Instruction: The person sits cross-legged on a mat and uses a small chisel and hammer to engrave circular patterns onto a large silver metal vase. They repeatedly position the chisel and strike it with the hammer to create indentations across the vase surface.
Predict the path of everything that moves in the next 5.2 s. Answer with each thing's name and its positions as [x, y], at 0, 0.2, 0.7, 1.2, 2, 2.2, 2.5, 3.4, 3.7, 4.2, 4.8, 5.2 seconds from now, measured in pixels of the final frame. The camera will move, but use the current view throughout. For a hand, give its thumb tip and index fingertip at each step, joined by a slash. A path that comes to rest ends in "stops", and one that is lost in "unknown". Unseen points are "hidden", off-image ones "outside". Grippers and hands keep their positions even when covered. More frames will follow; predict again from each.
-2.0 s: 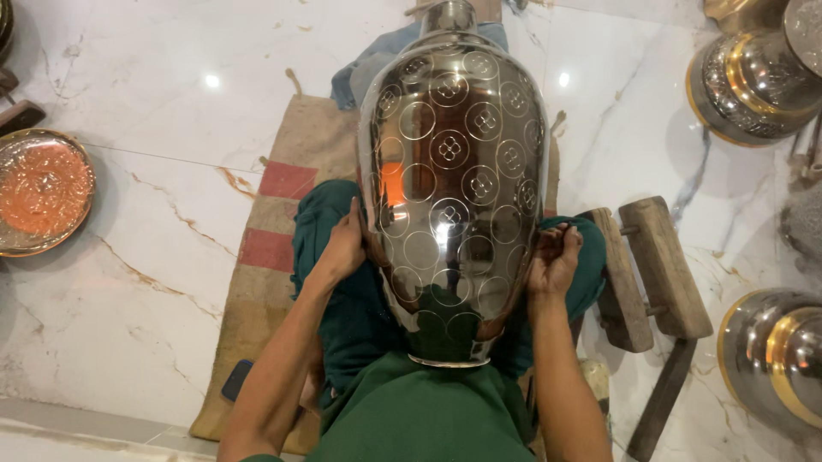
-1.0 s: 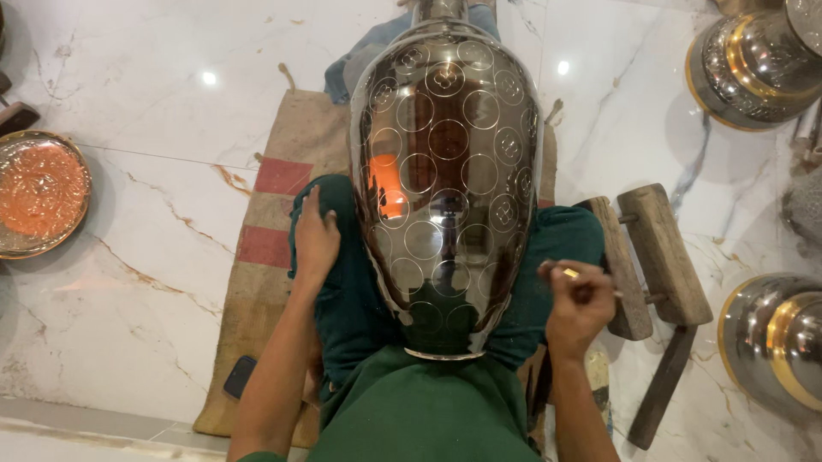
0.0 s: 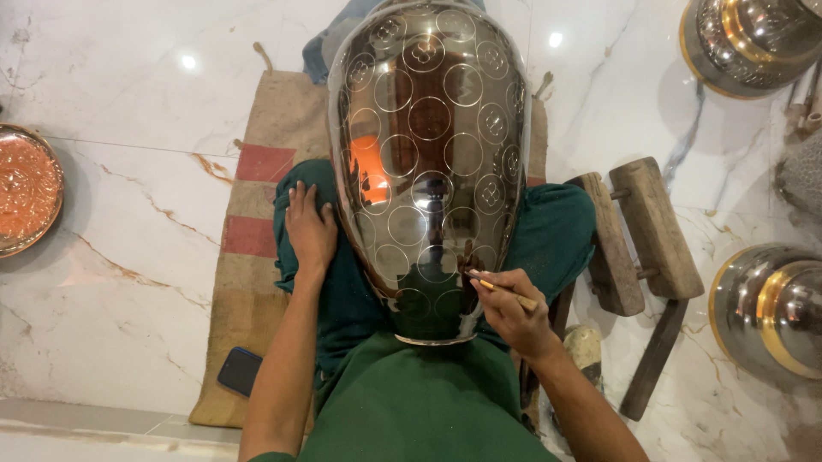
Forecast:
small chisel: [503, 293] [504, 294] [504, 296] [497, 295] [497, 297] [499, 308] [499, 315] hidden hidden [546, 221] [533, 285] [544, 266]
left hand: [326, 206]/[312, 185] [326, 205]/[312, 185] [323, 206]/[309, 185] [320, 207]/[307, 186] [319, 207]/[306, 187] [319, 207]/[306, 187] [320, 207]/[306, 186] [351, 214]/[335, 172] [345, 217]/[329, 167] [326, 216]/[327, 169] [327, 206]/[317, 181] [327, 206]/[318, 183]
right hand: [473, 286]/[492, 296] [474, 288]/[497, 301] [470, 292]/[493, 304] [467, 284]/[482, 294] [467, 293]/[492, 307] [468, 299]/[493, 313] [468, 306]/[489, 319] [546, 194]/[551, 201] [546, 194]/[553, 203] [541, 208]/[550, 214] [507, 288]/[518, 290] [509, 264]/[520, 269]

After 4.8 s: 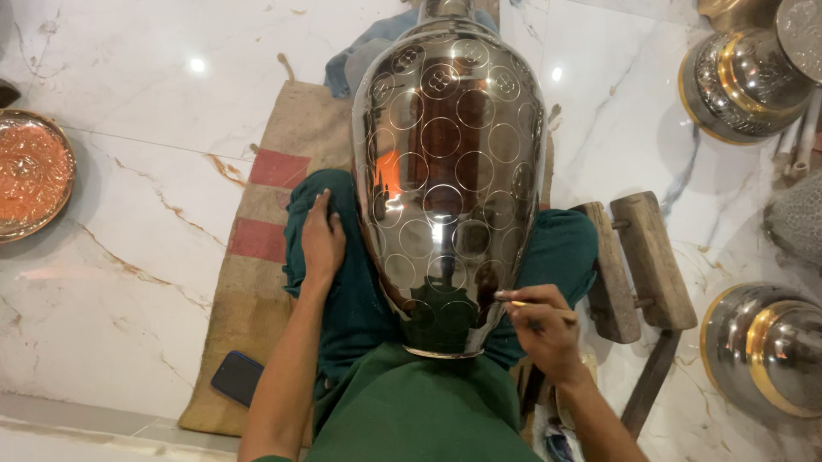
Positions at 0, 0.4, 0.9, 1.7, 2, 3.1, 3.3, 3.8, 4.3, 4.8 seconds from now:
small chisel: [534, 307] [546, 288] [525, 309] [523, 311] [521, 310] [503, 308] [501, 310] [500, 310] [493, 325] [492, 326]
right hand: [509, 308]/[520, 311] [512, 284]/[523, 289] [490, 300]/[501, 306] [489, 300]/[500, 307] [489, 300]/[498, 306] [474, 299]/[490, 311] [472, 299]/[486, 311] [472, 304]/[494, 320] [465, 314]/[486, 328] [463, 321]/[479, 334]

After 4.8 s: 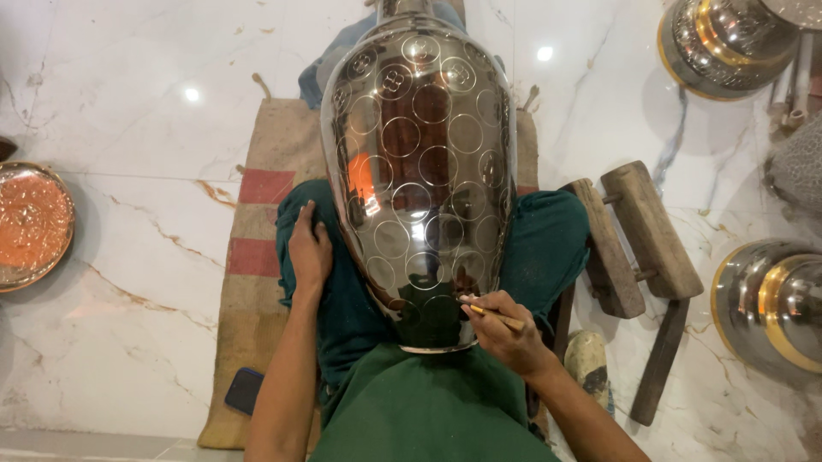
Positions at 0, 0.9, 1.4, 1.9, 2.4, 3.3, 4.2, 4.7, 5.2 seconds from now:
large silver metal vase: [420, 171] [424, 189] [426, 191] [424, 187] [424, 178] stops
small chisel: [493, 316] [526, 242] [526, 243] [543, 254] [559, 275] [576, 284] [484, 300] [487, 288] [484, 290]
left hand: [318, 224]/[310, 201] [318, 192]/[345, 197] [333, 169]/[357, 172] [334, 188]/[323, 178] [325, 219]/[300, 207] [322, 222]/[293, 206] [323, 224]/[306, 205] [334, 223]/[318, 204] [332, 224]/[316, 205]
right hand: [464, 314]/[481, 325] [532, 222]/[538, 230] [525, 221]/[527, 230] [527, 235]/[531, 240] [528, 273]/[530, 273] [550, 275]/[556, 282] [465, 307]/[460, 285] [476, 299]/[464, 278] [471, 302]/[460, 284]

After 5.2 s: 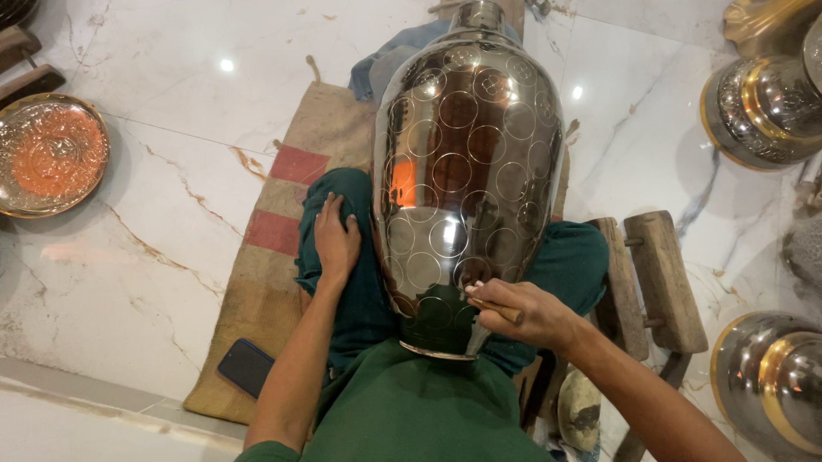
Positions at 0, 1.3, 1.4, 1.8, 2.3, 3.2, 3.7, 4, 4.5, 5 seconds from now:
small chisel: [493, 307] [503, 319] [506, 320] [511, 322] [574, 278] [560, 264] [521, 316] [509, 310] [500, 312] [506, 315]
left hand: [351, 215]/[340, 194] [344, 216]/[333, 195] [344, 216]/[333, 195] [343, 216]/[331, 196] [347, 210]/[345, 185] [356, 208]/[364, 178] [360, 222]/[354, 198] stops
right hand: [479, 316]/[470, 297] [488, 331]/[479, 309] [490, 331]/[478, 308] [496, 331]/[480, 309] [553, 275]/[568, 280] [563, 240]/[567, 252] [494, 323]/[499, 320] [491, 319]/[482, 294] [487, 320]/[476, 296] [489, 331]/[476, 302]

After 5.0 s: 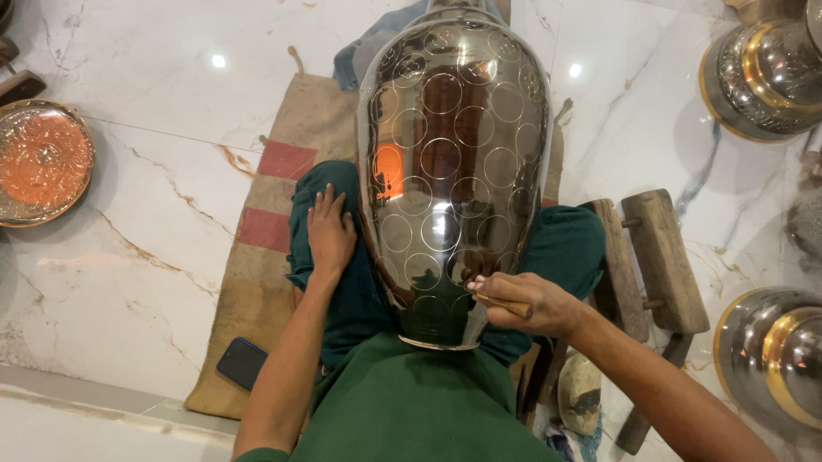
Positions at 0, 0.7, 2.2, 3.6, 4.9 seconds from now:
small chisel: [502, 303] [513, 308] [564, 250] [497, 305] [494, 306]
left hand: [346, 213]/[342, 192] [345, 214]/[340, 192] [351, 213]/[364, 188] [357, 223]/[357, 202] [351, 225]/[350, 204]
right hand: [485, 320]/[471, 291] [498, 321]/[484, 295] [565, 230]/[570, 242] [482, 316]/[470, 292] [479, 314]/[471, 288]

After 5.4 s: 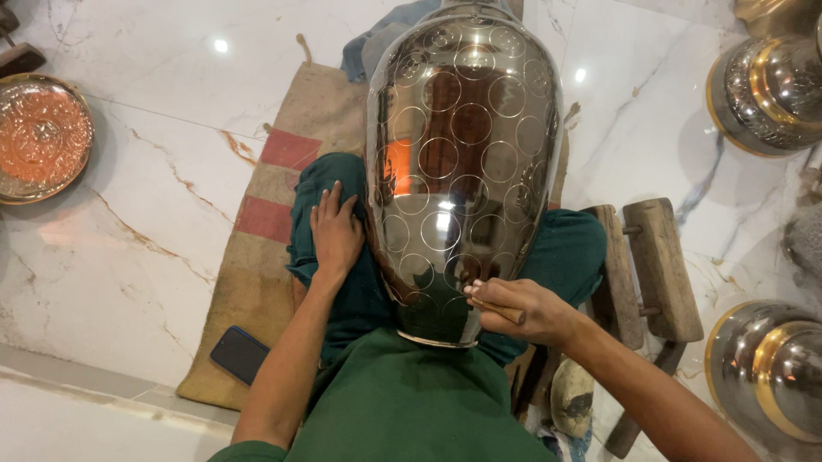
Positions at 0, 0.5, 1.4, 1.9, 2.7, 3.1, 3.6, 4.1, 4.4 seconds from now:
small chisel: [497, 308] [505, 312] [362, 269] [420, 273] [428, 278] [429, 282] hidden hidden hidden
flat wooden hammer stick: [533, 377] [533, 377] [533, 377] [555, 365] [553, 360] [620, 309] [579, 316] hidden [565, 306]
left hand: [353, 218]/[354, 195] [351, 218]/[352, 197] [375, 278]/[383, 272] [435, 281]/[423, 268] [445, 285]/[432, 264] [447, 286]/[434, 270] [436, 296]/[442, 285] stops
right hand: [480, 322]/[470, 294] [488, 321]/[481, 307] [519, 310]/[529, 311] [555, 329]/[586, 317] [551, 340]/[591, 319] [589, 327]/[634, 317] [550, 319]/[476, 277] [556, 302]/[476, 267] [571, 311]/[488, 267]

